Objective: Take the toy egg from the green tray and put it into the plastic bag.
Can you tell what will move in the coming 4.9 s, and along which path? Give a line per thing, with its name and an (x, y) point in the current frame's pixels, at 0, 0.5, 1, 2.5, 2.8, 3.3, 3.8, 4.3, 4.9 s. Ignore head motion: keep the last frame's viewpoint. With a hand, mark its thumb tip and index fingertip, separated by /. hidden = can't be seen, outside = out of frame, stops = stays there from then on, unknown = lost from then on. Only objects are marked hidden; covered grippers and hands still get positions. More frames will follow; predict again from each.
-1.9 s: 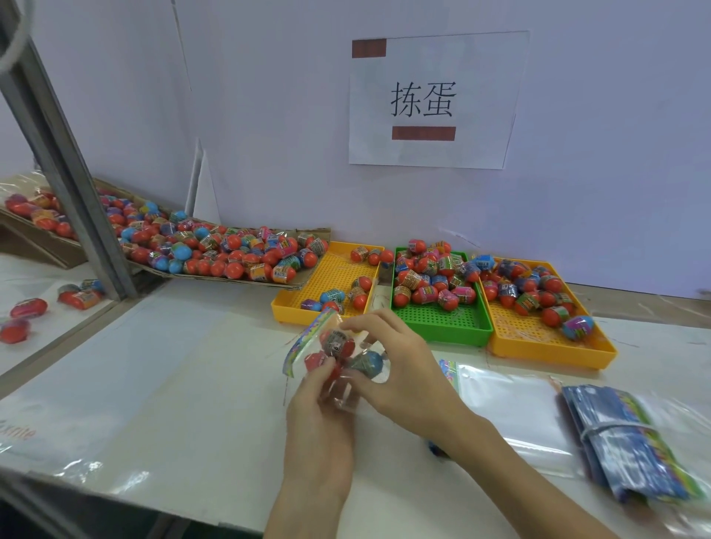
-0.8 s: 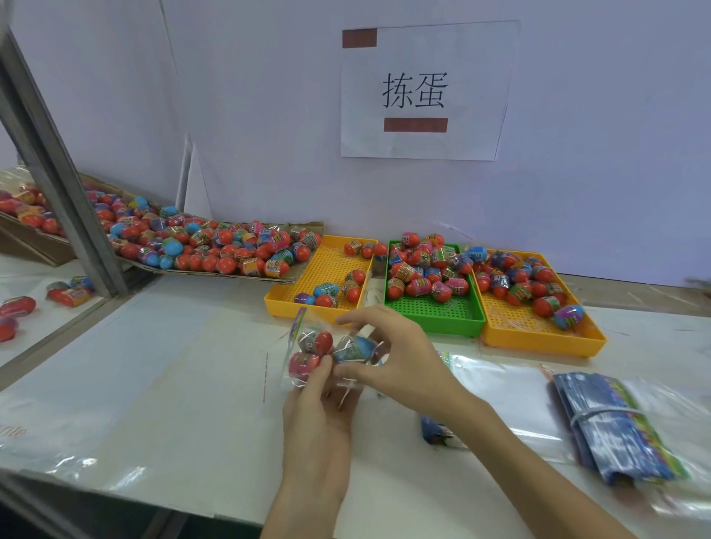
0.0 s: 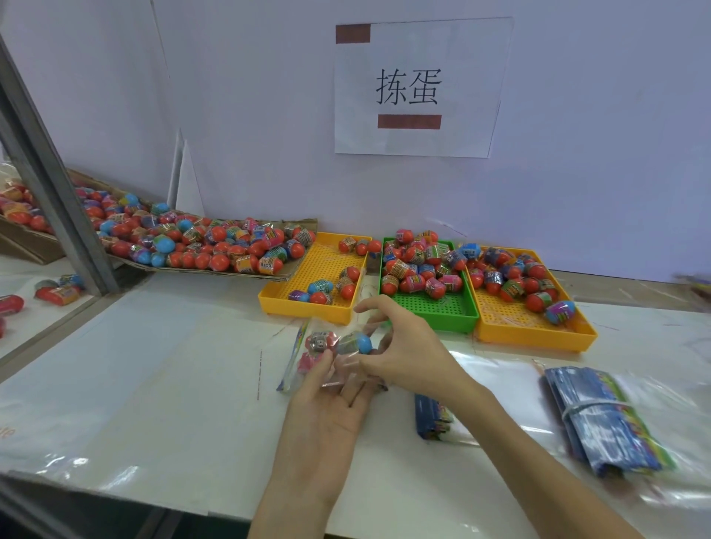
clear plastic bag with colorful header and several toy eggs: (327, 355) (328, 352) (328, 352) (309, 356) (303, 354) (318, 325) (395, 354) (367, 403) (376, 421)
red toy egg with pink wrapper: (435, 289) (435, 288) (434, 287) (326, 353) (318, 352) (336, 319) (402, 342) (365, 378) (374, 393)
left hand: (337, 350)/(358, 334) (329, 353)/(346, 338) (325, 355)/(344, 336) (332, 354)/(343, 334) (329, 357)/(327, 328) (290, 347)/(308, 325) (369, 348)/(364, 325) (314, 350)/(327, 342) (334, 351)/(348, 344)
right hand: (336, 365)/(352, 309) (428, 278)/(417, 271) (428, 291)/(422, 292) (340, 350)/(359, 329) (365, 295)/(376, 336) (373, 316)/(367, 323) (398, 288)/(392, 293) (377, 316)/(387, 317) (342, 344)/(338, 342)

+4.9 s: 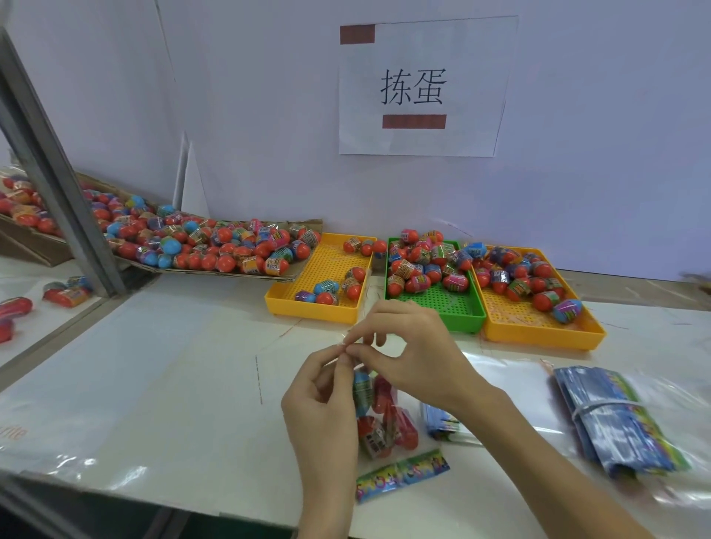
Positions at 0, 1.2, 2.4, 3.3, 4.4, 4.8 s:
clear plastic bag with colorful header and several toy eggs: (386, 421) (404, 436) (379, 411) (392, 388) (401, 395) (403, 391)
red toy egg with pink wrapper: (383, 393) (400, 405) (378, 381) (390, 364) (397, 364) (399, 362)
left hand: (342, 352)/(356, 345) (364, 361)/(381, 354) (319, 356)/(331, 349) (341, 361)/(343, 351) (343, 369)/(349, 357) (348, 366)/(359, 353)
right hand: (350, 344)/(346, 343) (372, 345)/(375, 344) (542, 225)/(520, 224) (392, 336)/(400, 340) (403, 340)/(394, 330) (402, 335)/(388, 329)

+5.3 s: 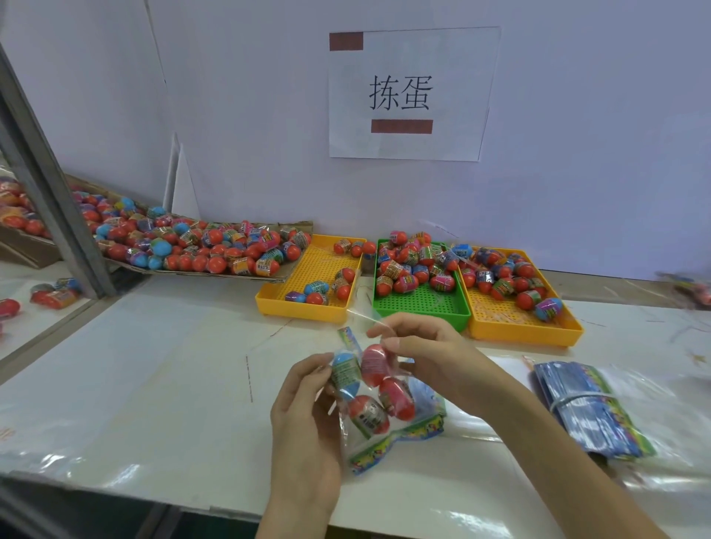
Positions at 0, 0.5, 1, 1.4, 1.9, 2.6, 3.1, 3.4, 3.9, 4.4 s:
clear plastic bag with colorful header and several toy eggs: (375, 395) (381, 401) (372, 408) (370, 420) (365, 430) (380, 398) (369, 384) (383, 397) (382, 388) (407, 348)
red toy egg with pink wrapper: (375, 365) (376, 365) (371, 370) (375, 379) (370, 381) (377, 360) hidden hidden hidden (391, 318)
left hand: (333, 370)/(338, 357) (330, 364)/(338, 359) (326, 362)/(352, 350) (331, 380)/(343, 387) (321, 385)/(315, 408) (344, 377)/(341, 373) (350, 371)/(352, 372) (365, 372)/(360, 338) (364, 375)/(354, 354) (361, 359)/(358, 343)
right hand: (380, 345)/(367, 337) (376, 346)/(361, 339) (381, 347)/(372, 351) (387, 349)/(389, 361) (388, 362)/(400, 373) (370, 341)/(360, 355) (374, 343)/(362, 340) (352, 354)/(328, 347) (361, 329)/(330, 363) (426, 285)/(380, 306)

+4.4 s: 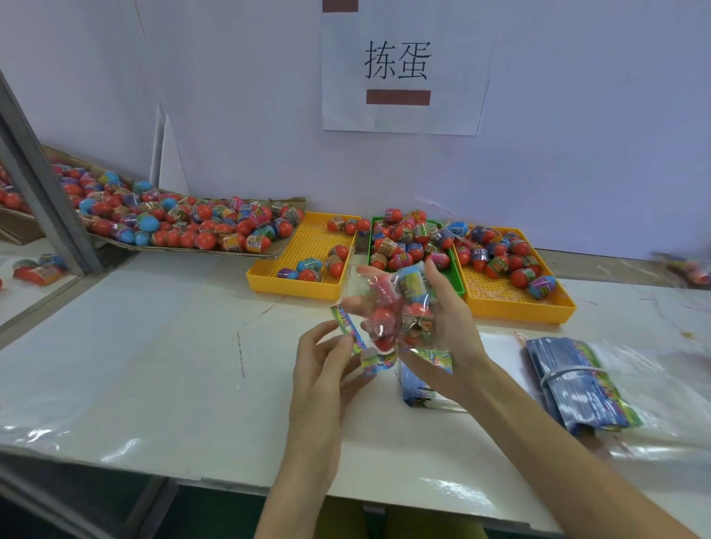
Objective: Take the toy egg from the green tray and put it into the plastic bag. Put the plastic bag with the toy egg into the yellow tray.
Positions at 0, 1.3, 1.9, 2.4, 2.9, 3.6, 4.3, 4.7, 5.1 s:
clear plastic bag with colorful header and several toy eggs: (398, 315) outside stops
clear plastic bag with colorful header: (379, 319) (379, 319) (379, 319) (389, 324) (387, 322) (400, 279) (295, 354) (305, 344) (312, 344)
left hand: (353, 334)/(350, 318) (307, 343)/(304, 329) (312, 348)/(318, 339) (393, 370)/(369, 329) (378, 356)/(367, 311) (352, 349)/(339, 314) (308, 346)/(320, 321) (313, 347)/(324, 318) (330, 346)/(336, 313)
right hand: (420, 259)/(372, 279) (584, 253)/(565, 245) (436, 323)/(425, 309) (427, 313)/(424, 319) (414, 310)/(407, 301) (417, 281)/(400, 277) (352, 316)/(346, 285) (358, 333)/(359, 289) (369, 342)/(355, 293)

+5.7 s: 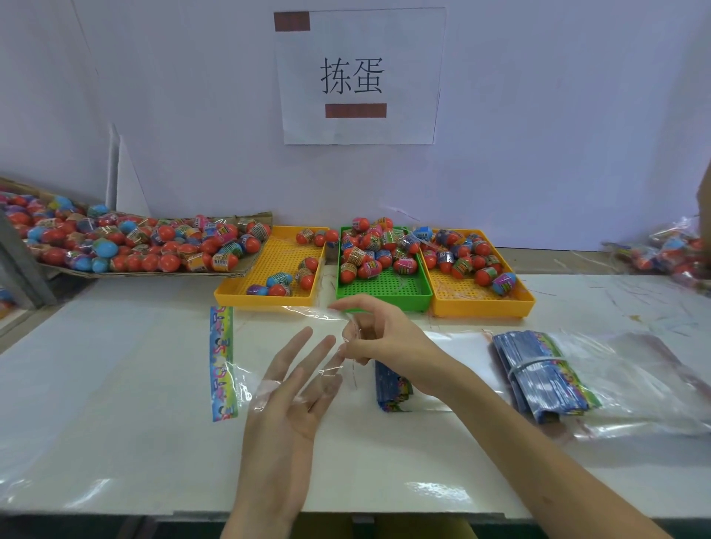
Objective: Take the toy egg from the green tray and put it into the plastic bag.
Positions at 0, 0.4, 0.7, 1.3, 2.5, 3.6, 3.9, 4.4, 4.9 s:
clear plastic bag with colorful header: (283, 358) (291, 358) (285, 353) (292, 346) (309, 338) (306, 384) (298, 383) (286, 384) (271, 381)
red toy egg with pink wrapper: (370, 269) (370, 269) (370, 269) (370, 269) (370, 269) (370, 269) (370, 269) (370, 269) (345, 329)
left hand: (314, 363)/(317, 329) (313, 365)/(321, 332) (311, 364)/(321, 329) (366, 404)/(339, 338) (314, 370)/(292, 352) (286, 347)/(314, 350) (279, 351)/(302, 346) (262, 354)/(300, 346) (228, 358)/(275, 344)
right hand: (336, 351)/(327, 309) (332, 347)/(328, 307) (323, 352)/(325, 308) (317, 341)/(324, 309) (334, 331)/(343, 315) (320, 361)/(319, 357) (320, 381)/(310, 351) (366, 266)/(373, 246) (345, 335)/(331, 322)

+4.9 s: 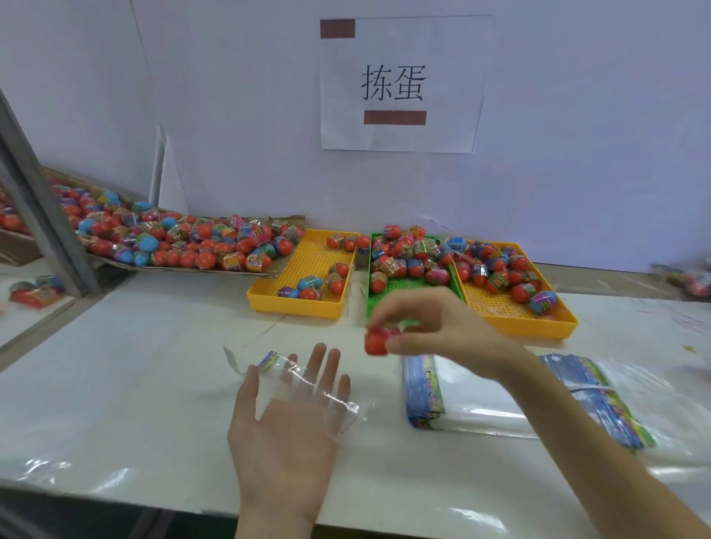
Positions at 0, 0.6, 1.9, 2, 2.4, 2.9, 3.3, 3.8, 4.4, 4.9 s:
clear plastic bag with colorful header: (299, 386) (282, 381) (287, 369) (290, 365) (312, 347) (308, 345) (327, 344) (369, 349) (346, 373) (330, 371)
red toy egg with pink wrapper: (381, 340) (373, 394) (331, 378) (327, 371) (336, 354) (333, 349) (331, 344) (359, 337) (348, 355) (328, 356)
left hand: (262, 360)/(306, 348) (265, 365)/(309, 333) (283, 353)/(319, 322) (284, 356)/(323, 323) (298, 352)/(341, 323) (301, 347)/(356, 333) (319, 340)/(380, 328) (347, 345)/(384, 336) (335, 354)/(358, 339) (331, 358)/(339, 342)
right hand: (379, 346)/(366, 331) (360, 401)/(314, 389) (334, 381)/(320, 360) (336, 383)/(334, 371) (336, 364)/(358, 342) (348, 364)/(332, 324) (345, 353)/(347, 341) (360, 345)/(353, 327) (363, 366)/(349, 325) (393, 260)/(391, 246)

